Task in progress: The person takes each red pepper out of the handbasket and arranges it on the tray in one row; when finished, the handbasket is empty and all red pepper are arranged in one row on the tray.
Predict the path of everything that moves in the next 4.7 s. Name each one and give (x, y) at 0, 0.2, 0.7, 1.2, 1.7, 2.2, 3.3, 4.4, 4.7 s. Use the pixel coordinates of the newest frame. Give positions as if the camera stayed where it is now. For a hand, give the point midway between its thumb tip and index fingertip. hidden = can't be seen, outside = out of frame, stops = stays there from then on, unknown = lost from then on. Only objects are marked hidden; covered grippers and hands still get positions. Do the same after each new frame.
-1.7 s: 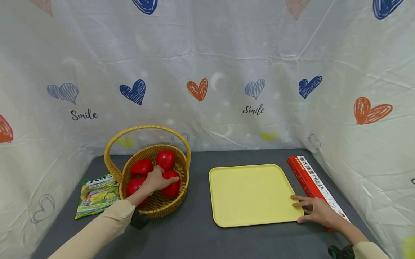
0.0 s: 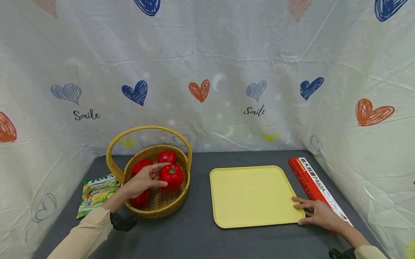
red bell pepper: (171, 177) (171, 176) (184, 178) (213, 178) (243, 175) (256, 171) (273, 165) stops
left hand: (168, 174) (167, 172) (177, 174) (209, 175) (239, 173) (252, 168) (269, 162) (271, 160) (265, 159)

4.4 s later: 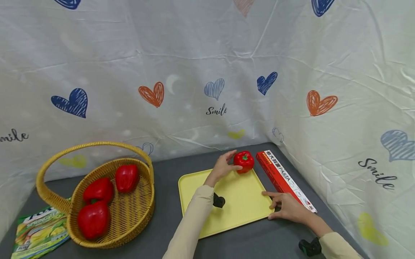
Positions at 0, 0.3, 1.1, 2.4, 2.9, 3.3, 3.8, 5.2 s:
red bell pepper: (127, 178) (127, 178) (127, 178) (136, 182) (138, 182) (137, 180) (137, 180) (127, 190)
left hand: (238, 159) (231, 158) (151, 178) (125, 176) (129, 176) (130, 174) (133, 179) (124, 187)

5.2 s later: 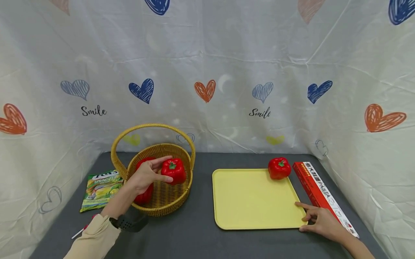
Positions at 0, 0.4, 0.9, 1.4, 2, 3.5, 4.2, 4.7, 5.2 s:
red bell pepper: (173, 171) (200, 175) (224, 171) (236, 168) (253, 167) (261, 168) stops
left hand: (172, 167) (198, 171) (223, 168) (236, 164) (254, 163) (261, 165) (249, 164) (198, 169) (154, 173)

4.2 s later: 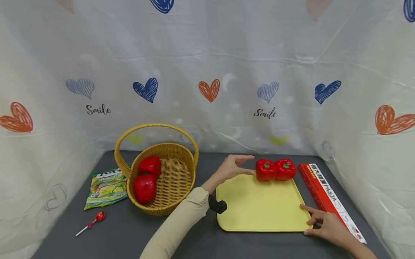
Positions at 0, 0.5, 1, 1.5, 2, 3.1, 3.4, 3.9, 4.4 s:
red bell pepper: (145, 188) (145, 188) (145, 188) (155, 185) (160, 184) (173, 190) (175, 189) (179, 181) (177, 175)
left hand: (253, 165) (201, 169) (156, 173) (151, 171) (148, 177) (170, 178) (174, 178) (177, 175) (174, 171)

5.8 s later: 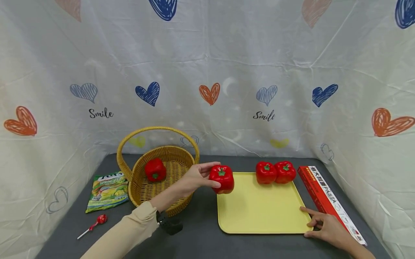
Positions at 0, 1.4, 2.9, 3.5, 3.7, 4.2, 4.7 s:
red bell pepper: (222, 179) (247, 173) stops
left hand: (219, 173) (247, 169) (240, 167) (181, 175) (164, 167) (158, 166) (159, 167)

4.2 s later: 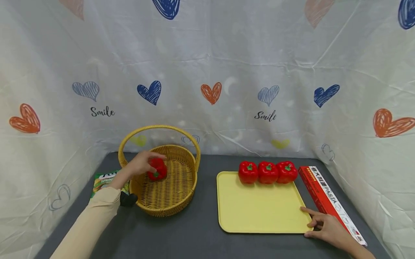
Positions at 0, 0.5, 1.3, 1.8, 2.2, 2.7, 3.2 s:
red bell pepper: (157, 169) (161, 167) (163, 166) (170, 164) (171, 167) (173, 175) (202, 180)
left hand: (159, 165) (160, 166) (165, 163) (168, 160) (167, 163) (168, 169) (199, 175)

